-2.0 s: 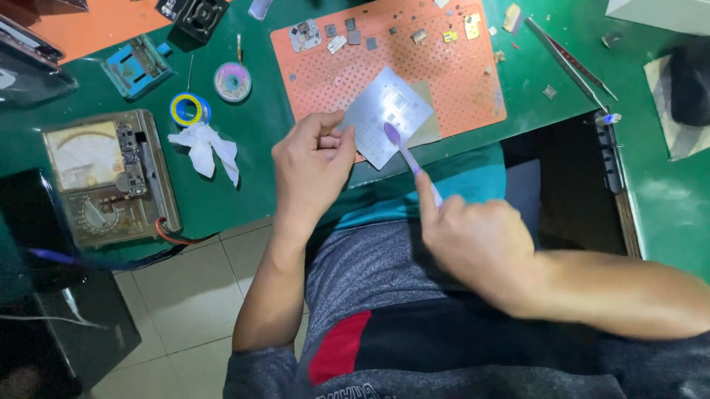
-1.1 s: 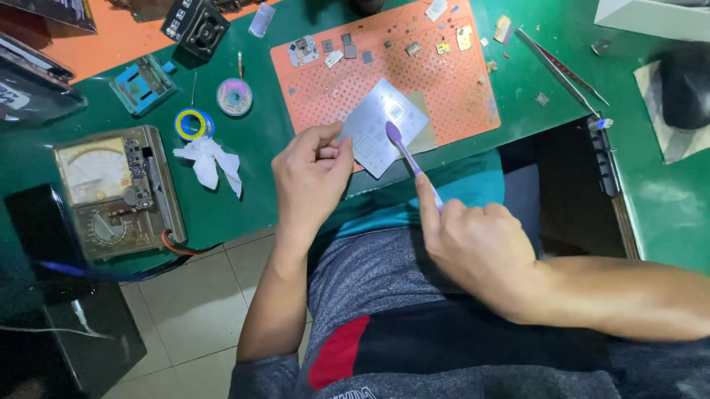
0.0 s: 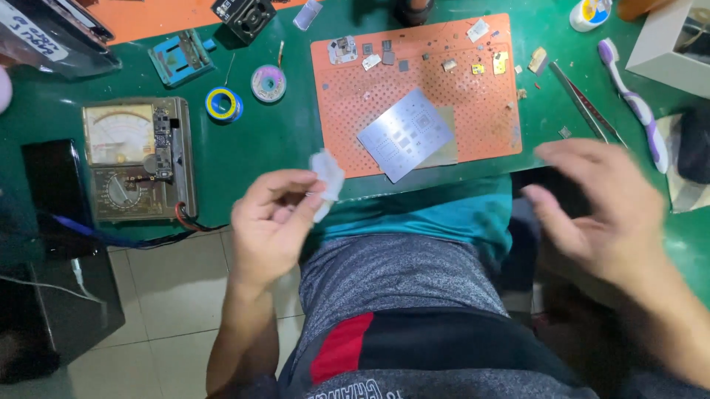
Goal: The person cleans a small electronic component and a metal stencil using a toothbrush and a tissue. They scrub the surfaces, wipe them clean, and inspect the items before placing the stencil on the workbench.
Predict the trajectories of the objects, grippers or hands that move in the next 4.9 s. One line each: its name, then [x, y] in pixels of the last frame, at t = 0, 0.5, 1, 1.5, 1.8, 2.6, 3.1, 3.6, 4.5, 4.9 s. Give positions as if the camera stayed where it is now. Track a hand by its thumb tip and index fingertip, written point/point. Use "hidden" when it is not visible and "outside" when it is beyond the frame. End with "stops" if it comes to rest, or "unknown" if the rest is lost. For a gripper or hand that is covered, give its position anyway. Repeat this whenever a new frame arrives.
metal reballing stencil: [405, 135] [393, 135] [395, 131] [400, 129] [407, 130] [406, 145] [394, 150] [391, 148] [387, 147] [400, 135]
crumpled white tissue: [325, 181] [405, 158] [402, 164] hidden hidden [465, 147] hidden hidden [444, 120] [424, 130]
left hand: [321, 199]/[312, 179] [395, 178]/[361, 133] [391, 174]/[353, 117] [396, 171]/[360, 110] [395, 174]/[362, 111] [397, 183]/[405, 186] [390, 188]/[401, 193] [382, 185]/[397, 191] [386, 196]/[391, 202] [399, 177]/[401, 189]
right hand: [531, 189]/[545, 153] [402, 153]/[400, 136] [417, 160]/[398, 146] [433, 164]/[415, 142] [415, 175]/[394, 159] [495, 160]/[481, 129] [409, 128]/[404, 128] [417, 133]/[411, 140] [441, 128]/[444, 117] [425, 166]/[407, 161]

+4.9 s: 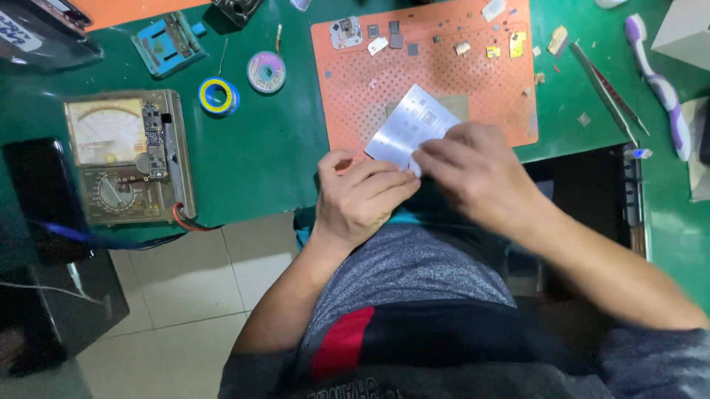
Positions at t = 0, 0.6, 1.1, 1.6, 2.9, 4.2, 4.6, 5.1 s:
metal reballing stencil: [410, 131] [400, 129] [404, 125] [357, 149] [418, 193] [433, 209] [407, 210] [431, 215]
crumpled white tissue: [436, 125] [405, 140] [440, 125] [483, 106] [441, 127] stops
left hand: [413, 178]/[414, 189] [406, 174]/[415, 192] [405, 182]/[415, 195] [322, 186]/[286, 162] [361, 242]/[396, 260] [395, 227]/[330, 166] [381, 228]/[323, 165] [394, 220]/[355, 161]
right hand: [437, 162]/[418, 157] [417, 161]/[403, 148] [399, 159]/[385, 148] [487, 118]/[489, 100] [492, 142]/[484, 117] [425, 226]/[430, 227] [597, 152]/[539, 195] [449, 209]/[452, 159]

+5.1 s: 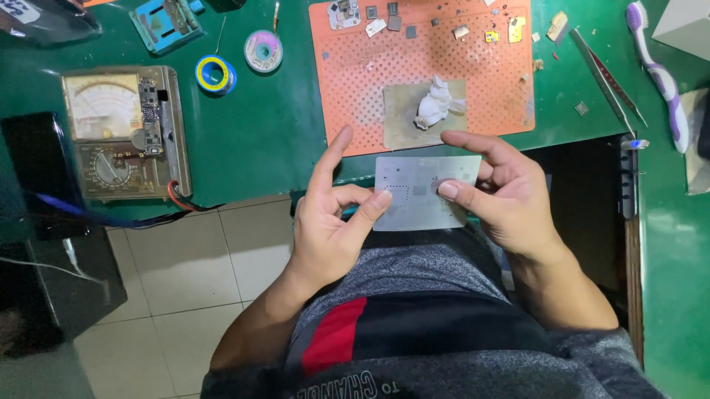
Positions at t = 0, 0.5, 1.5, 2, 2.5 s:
metal reballing stencil: [424, 193] [417, 182] [390, 194] [351, 180] [317, 172]
crumpled white tissue: [437, 104] [437, 104] [437, 104] [427, 107] [377, 114]
left hand: [386, 196]/[348, 135] [405, 213]/[356, 132] [383, 203]/[320, 132] [338, 183]/[261, 129] [302, 171]/[218, 131]
right hand: [443, 188]/[448, 139] [450, 169]/[442, 145] [446, 200]/[444, 210] [438, 118]/[443, 118] [513, 113]/[512, 107]

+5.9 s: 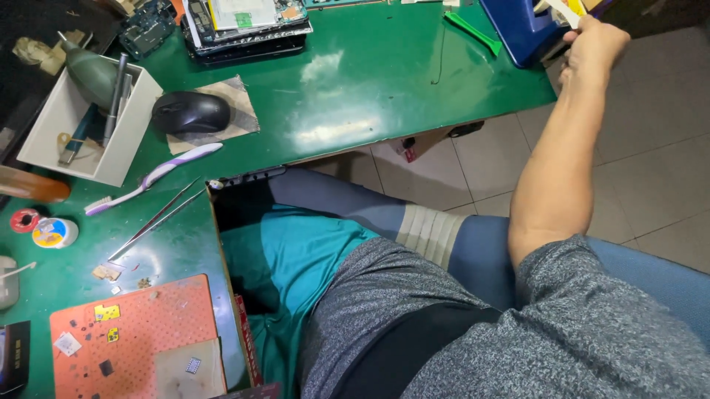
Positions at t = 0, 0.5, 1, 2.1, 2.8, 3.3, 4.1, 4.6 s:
strip of white tape: [564, 12] [564, 25] hidden outside outside [163, 371] [169, 344] [185, 354]
right hand: [583, 23]/[578, 25] [564, 54]/[566, 60] [522, 32]/[517, 44] outside [238, 396]/outside [169, 357]/[129, 366] [173, 326]/[143, 333] [189, 344]/[155, 355]

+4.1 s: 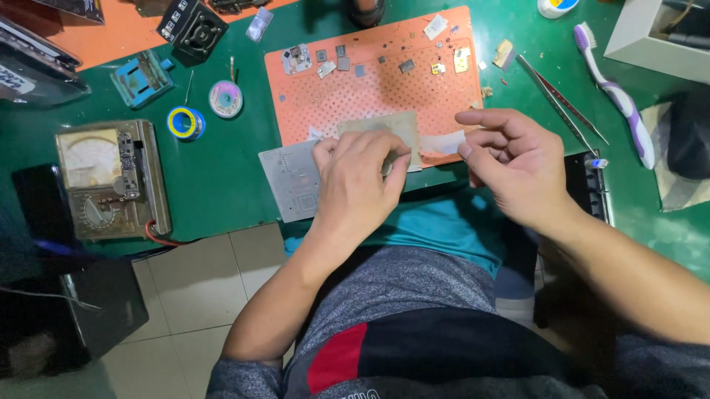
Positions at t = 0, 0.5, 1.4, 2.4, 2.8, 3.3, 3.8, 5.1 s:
strip of white tape: [444, 143] [436, 163] [436, 172] [434, 170] [432, 174] [439, 171] [448, 173] [419, 190]
small square chip: [413, 158] [423, 164] [424, 174] [422, 172] [419, 174] [427, 172] [440, 174] hidden
left hand: [408, 157]/[403, 153] [417, 168]/[418, 156] [416, 171]/[417, 159] [412, 174]/[414, 160] [413, 173]/[411, 156] [423, 180]/[407, 153] [424, 194]/[388, 142] [408, 195]/[378, 144]
right hand: [463, 147]/[461, 118] [446, 167]/[439, 134] [448, 175]/[439, 147] [444, 174]/[439, 145] [443, 179]/[436, 150] [436, 184]/[441, 143] [445, 175]/[457, 139] [440, 193]/[444, 159]

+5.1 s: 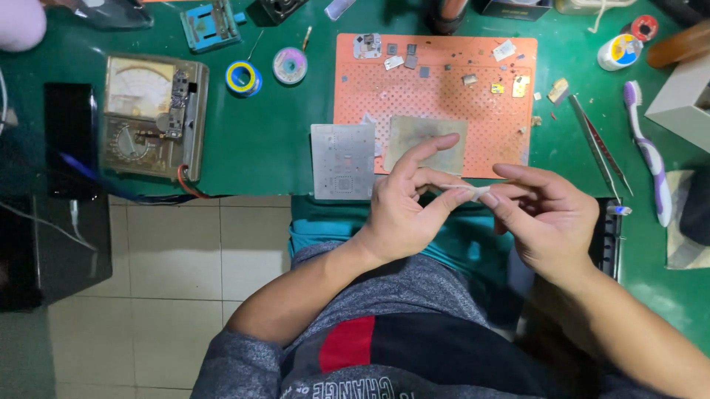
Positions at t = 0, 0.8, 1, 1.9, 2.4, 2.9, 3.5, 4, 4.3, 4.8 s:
metal reballing stencil: [342, 162] [348, 165] [351, 167] [453, 204] stops
left hand: [470, 192]/[452, 138] [347, 171]/[321, 150] [341, 172]/[327, 161] [445, 199]/[429, 179] [444, 200]/[428, 180] stops
right hand: [490, 200]/[500, 169] [496, 186]/[493, 152] [494, 185]/[487, 152] [484, 200]/[461, 178] [484, 200]/[460, 179] [483, 200]/[461, 176] [485, 200]/[461, 182] stops

